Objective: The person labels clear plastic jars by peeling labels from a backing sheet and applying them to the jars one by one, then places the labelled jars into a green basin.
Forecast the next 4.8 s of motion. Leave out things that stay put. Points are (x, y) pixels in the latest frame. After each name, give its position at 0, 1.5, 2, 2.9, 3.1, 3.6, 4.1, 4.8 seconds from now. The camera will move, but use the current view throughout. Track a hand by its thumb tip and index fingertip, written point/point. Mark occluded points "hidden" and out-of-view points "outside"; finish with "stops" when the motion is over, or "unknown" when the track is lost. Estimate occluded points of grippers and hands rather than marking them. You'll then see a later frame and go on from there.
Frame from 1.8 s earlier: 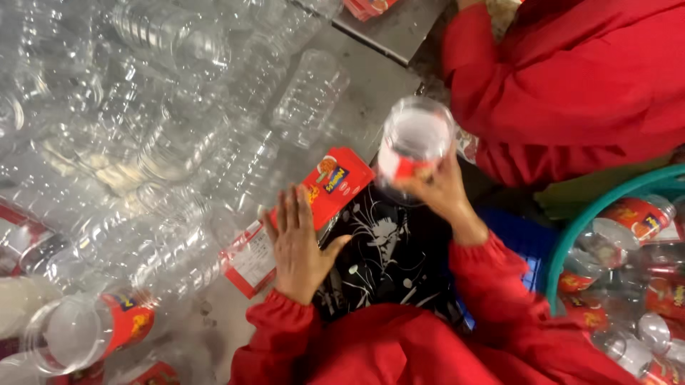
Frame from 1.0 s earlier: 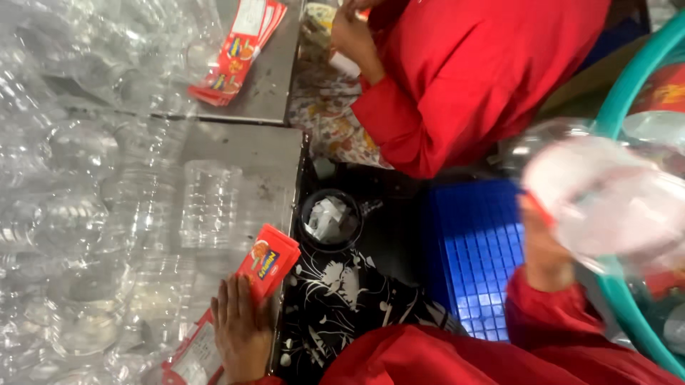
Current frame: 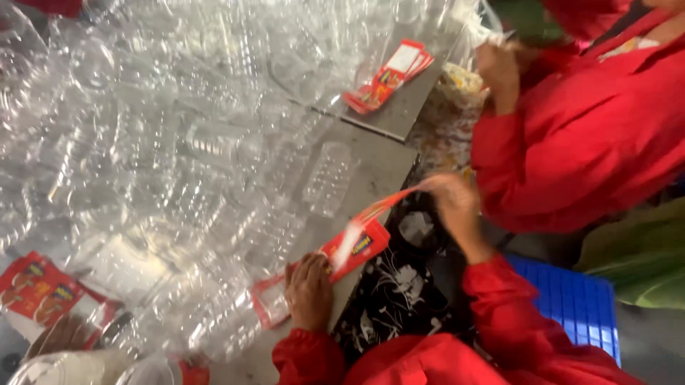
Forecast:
red jar label with white back: (369, 219) (363, 283) (374, 289) (367, 274) (364, 276) (363, 281) (372, 306) (340, 290)
left hand: (324, 268)/(324, 258) (351, 287)/(351, 274) (361, 290)/(363, 285) (348, 284)/(345, 283) (344, 280)/(338, 274) (332, 289)/(329, 290) (366, 297)/(366, 289) (319, 284)/(317, 278)
right hand: (426, 189)/(423, 188) (390, 238)/(383, 241) (400, 264)/(392, 267) (407, 261)/(393, 256) (380, 290)/(377, 280) (403, 273)/(406, 273) (377, 297)/(374, 282) (401, 232)/(402, 228)

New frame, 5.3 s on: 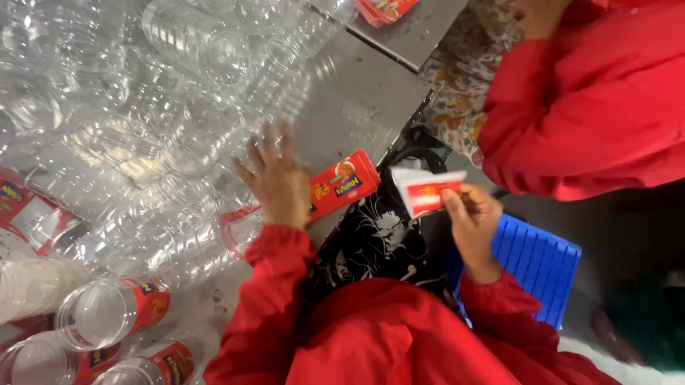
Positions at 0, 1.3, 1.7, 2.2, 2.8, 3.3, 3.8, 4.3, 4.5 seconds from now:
clear plastic jar: (244, 155) (392, 234) (382, 199) (379, 214) (390, 119) (379, 95) stops
red jar label with white back: (426, 190) (381, 244) (375, 214) (387, 216) (389, 130) (377, 113) stops
red jar label with white back: hidden hidden hidden hidden hidden (325, 196) (384, 147) (289, 258) (361, 240)
left hand: (303, 165)/(291, 128) (363, 246)/(365, 212) (353, 215)/(351, 192) (372, 235)/(362, 194) (351, 210)/(328, 174) (329, 214)/(325, 213) (348, 219)/(339, 192) (361, 238)/(364, 229) (361, 235)/(361, 228)
right hand: (444, 197)/(440, 190) (426, 254)/(424, 230) (413, 236)/(407, 230) (400, 231)/(404, 217) (377, 164)/(408, 95) (371, 205)/(373, 176) (450, 178)/(446, 175) (370, 233)/(366, 220) (399, 199)/(385, 207)

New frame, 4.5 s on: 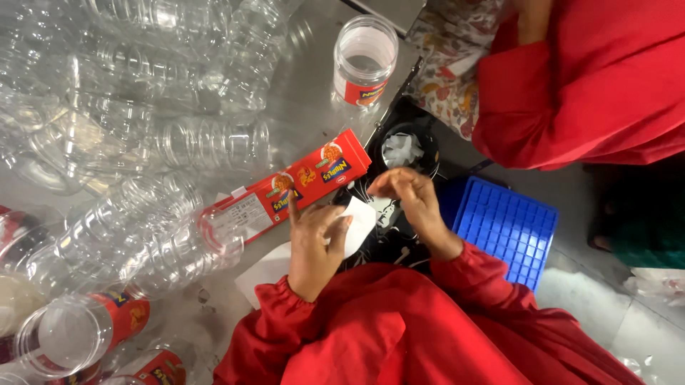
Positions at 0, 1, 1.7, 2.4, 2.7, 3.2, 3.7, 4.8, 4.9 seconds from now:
red jar label with white back: (348, 227) (271, 275) (357, 213) (382, 245) (366, 211) (359, 240) (347, 235) (323, 218) (335, 216)
left hand: (348, 221)/(348, 214) (349, 222)/(349, 217) (346, 216)/(345, 212) (361, 231)/(356, 204) (324, 210)/(317, 208) (353, 232)/(354, 221) (340, 226)/(340, 216) (305, 211)/(302, 210) (317, 211)/(312, 210)
right hand: (387, 181)/(372, 189) (357, 218)/(355, 208) (376, 195)/(372, 195) (384, 226)/(382, 223) (412, 204)/(412, 203) (365, 230)/(368, 217) (393, 184)/(384, 196) (373, 214)/(375, 191) (358, 252)/(355, 232)

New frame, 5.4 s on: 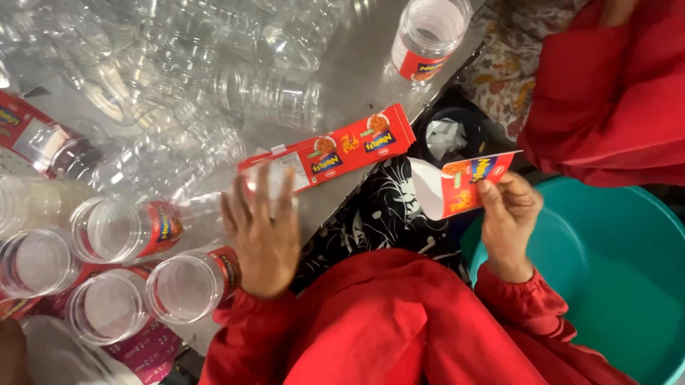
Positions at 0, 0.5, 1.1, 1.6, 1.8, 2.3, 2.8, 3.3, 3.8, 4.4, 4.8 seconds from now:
red jar label with white back: (460, 184) (521, 188) (381, 245) (403, 224) (400, 201) (431, 215) (547, 242) (611, 264) stops
clear plastic jar: (225, 195) (346, 205) (399, 241) (418, 212) (413, 188) (409, 215) (540, 229) (612, 264) stops
clear plastic jar with red label: (193, 284) (193, 284) (193, 284) (193, 284) (193, 284) (193, 284) (193, 284) (193, 299) (355, 260) (616, 299) hidden
bunch of clear jars with red labels: (94, 267) (94, 267) (94, 267) (94, 267) (94, 267) (94, 267) (94, 267) (90, 290) (144, 257) (556, 200) outside
left hand: (297, 208)/(293, 169) (337, 197)/(306, 160) (372, 243)/(380, 207) (387, 219)/(381, 188) (377, 205)/(373, 179) (418, 240)/(409, 212) (124, 312)/(18, 266) (98, 296)/(101, 282) (256, 263)/(260, 242) (439, 255)/(475, 232) (432, 288)/(490, 237)
right hand: (487, 181)/(486, 177) (542, 174)/(540, 172) (419, 206)/(426, 194) (427, 231)/(427, 216) (421, 241)/(424, 228) (448, 216)/(474, 171) (492, 204)/(500, 157) (217, 328)/(170, 347) (380, 285)/(367, 266) (604, 265)/(608, 242) (604, 265)/(617, 240)

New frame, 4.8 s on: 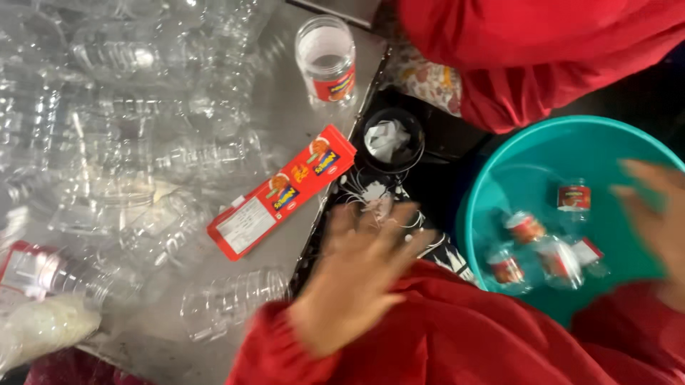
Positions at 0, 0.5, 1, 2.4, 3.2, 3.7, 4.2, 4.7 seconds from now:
clear plastic jar: (327, 64) (336, 83) (549, 230) (520, 197) stops
red jar label with white back: (332, 82) (333, 99) (555, 240) hidden hidden hidden hidden hidden
clear plastic jar without label: (233, 303) (274, 296) (291, 103) (292, 93) stops
red jar label with white back: hidden hidden hidden (341, 152) (348, 224) (339, 227) (344, 232) (356, 246)
left hand: (397, 303)/(420, 237) (296, 317)/(272, 249) (324, 120)/(255, 77) (328, 228)/(294, 181) (336, 221)/(332, 212) (326, 220)/(318, 217) (327, 218)/(327, 214) (339, 222)/(334, 210)
right hand: (571, 211)/(573, 182) (337, 123)/(322, 71) (547, 196)/(551, 166) (414, 132)/(406, 131) (346, 233)/(346, 221) (350, 197)/(345, 198) (341, 209)/(335, 212) (345, 213)/(342, 203)

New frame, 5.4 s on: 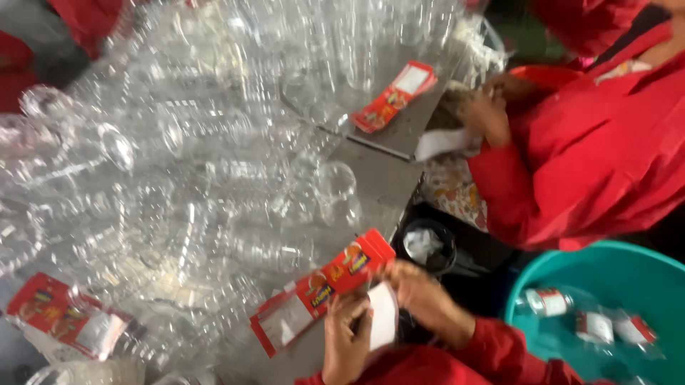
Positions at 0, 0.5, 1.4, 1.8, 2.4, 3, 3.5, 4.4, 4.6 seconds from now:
red jar label with white back: (382, 315) (375, 330) (367, 311) (371, 313) (358, 306) (408, 350) (385, 323) (332, 304) (366, 288)
left hand: (371, 310)/(369, 301) (362, 300)/(360, 296) (355, 294)/(350, 290) (361, 297)/(360, 295) (345, 304)/(340, 306) (388, 324)/(388, 307) (377, 309)/(374, 296) (313, 295)/(311, 288) (349, 283)/(347, 276)
right hand: (395, 276)/(387, 273) (368, 293)/(369, 284) (400, 252)/(396, 261) (383, 270)/(380, 270) (410, 262)/(405, 238) (388, 341)/(381, 322) (387, 312)/(388, 311) (404, 242)/(403, 236) (377, 332)/(371, 306)

